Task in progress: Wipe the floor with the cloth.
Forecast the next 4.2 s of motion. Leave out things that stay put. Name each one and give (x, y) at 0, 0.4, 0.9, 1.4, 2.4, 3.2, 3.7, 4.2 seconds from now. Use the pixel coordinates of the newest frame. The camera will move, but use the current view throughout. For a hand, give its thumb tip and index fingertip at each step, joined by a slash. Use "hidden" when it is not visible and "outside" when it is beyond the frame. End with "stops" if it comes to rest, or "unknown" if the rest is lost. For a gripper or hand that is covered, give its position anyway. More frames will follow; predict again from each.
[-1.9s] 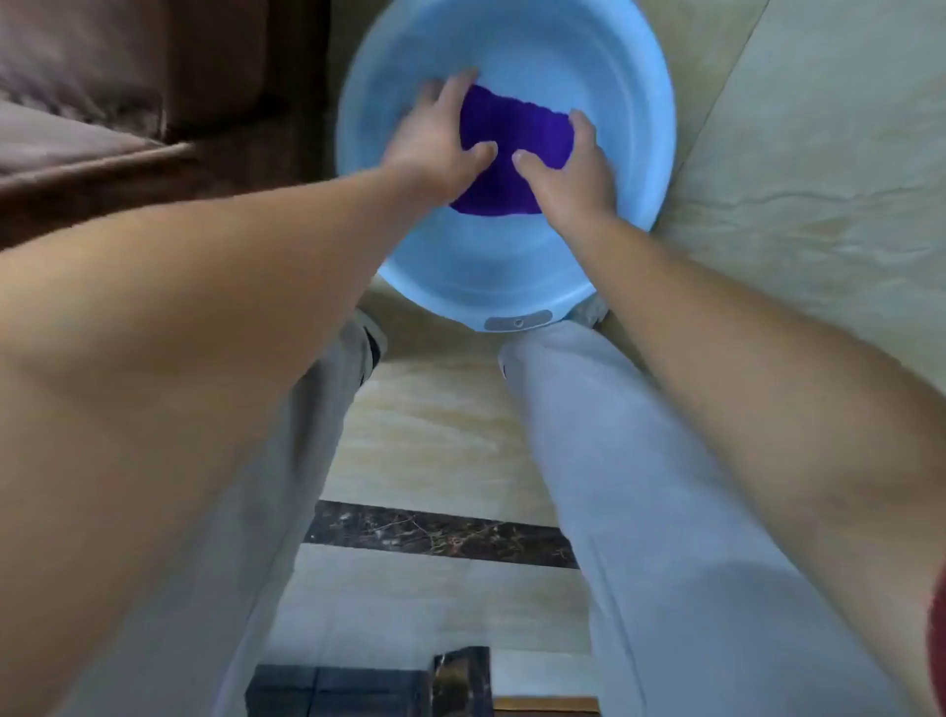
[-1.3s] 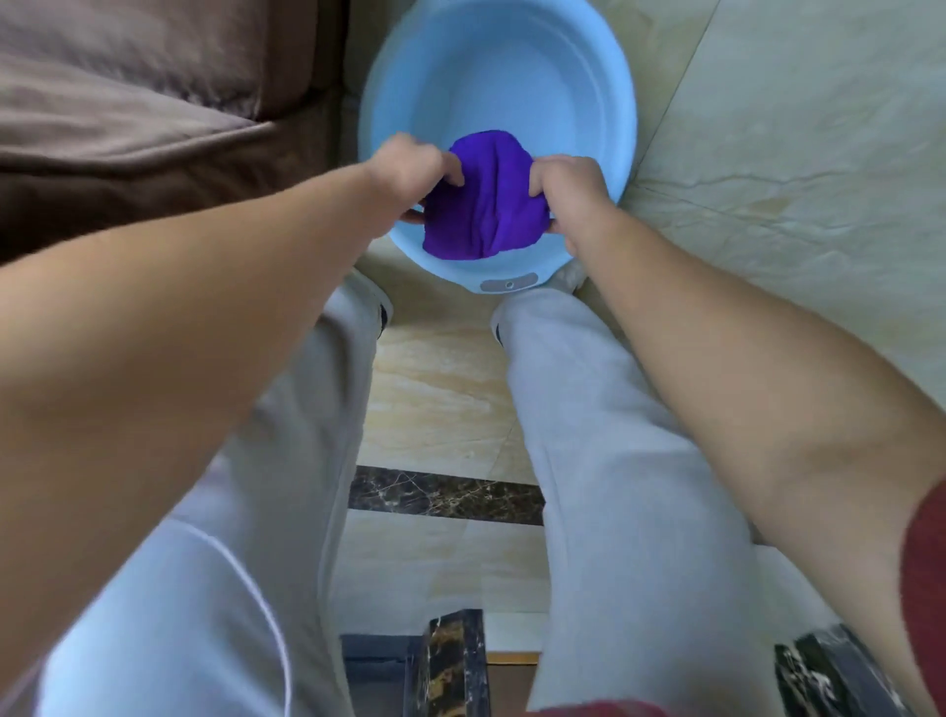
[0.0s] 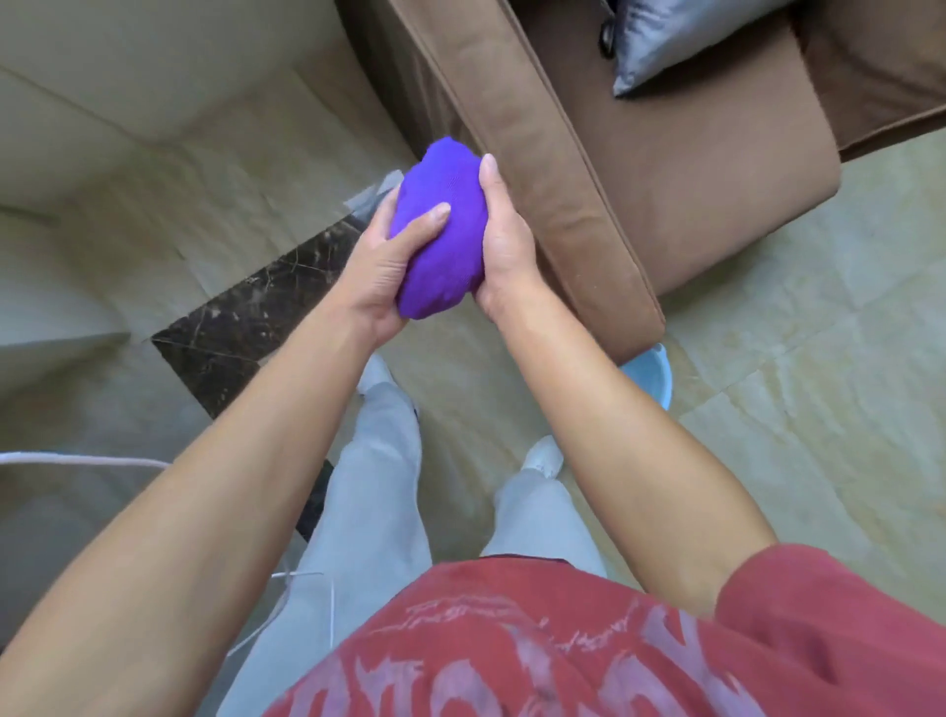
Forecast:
purple cloth: (440, 229) (264, 92) (282, 106) (299, 106) (185, 158) (73, 226) (133, 309) (147, 350)
left hand: (448, 213)/(438, 190) (241, 71)/(229, 50) (258, 89)/(254, 93) (260, 120)/(253, 111) (216, 255)/(182, 247) (205, 296)/(157, 302) (209, 357)/(177, 370) (212, 388)/(177, 403)
right hand: (475, 165)/(448, 194) (274, 39)/(286, 25) (284, 91)/(286, 84) (311, 87)/(316, 56) (193, 188)/(185, 169) (87, 254)/(70, 232) (157, 317)/(136, 317) (166, 356)/(146, 350)

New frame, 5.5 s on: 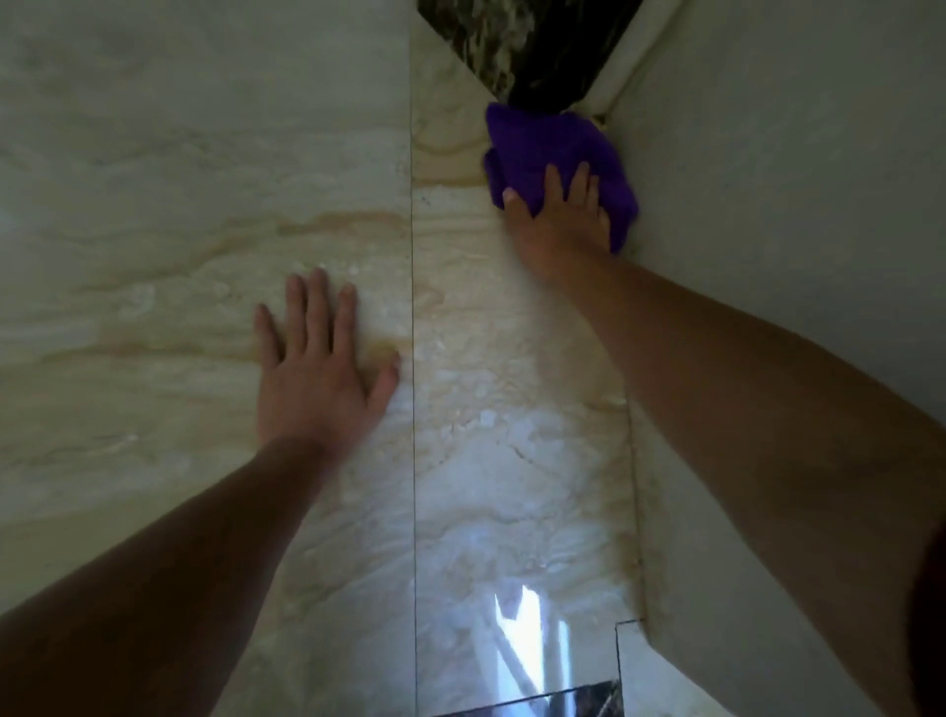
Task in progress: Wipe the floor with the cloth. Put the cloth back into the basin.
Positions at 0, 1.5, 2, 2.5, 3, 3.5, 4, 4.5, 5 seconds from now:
purple cloth: (559, 167) (561, 160) (559, 357) outside hidden hidden hidden hidden hidden
left hand: (388, 354)/(338, 288) (386, 355)/(337, 288) (397, 356)/(342, 287) (425, 658)/(386, 583) unknown
right hand: (512, 190)/(556, 166) (554, 211)/(565, 182) (555, 419)/(570, 387) outside unknown

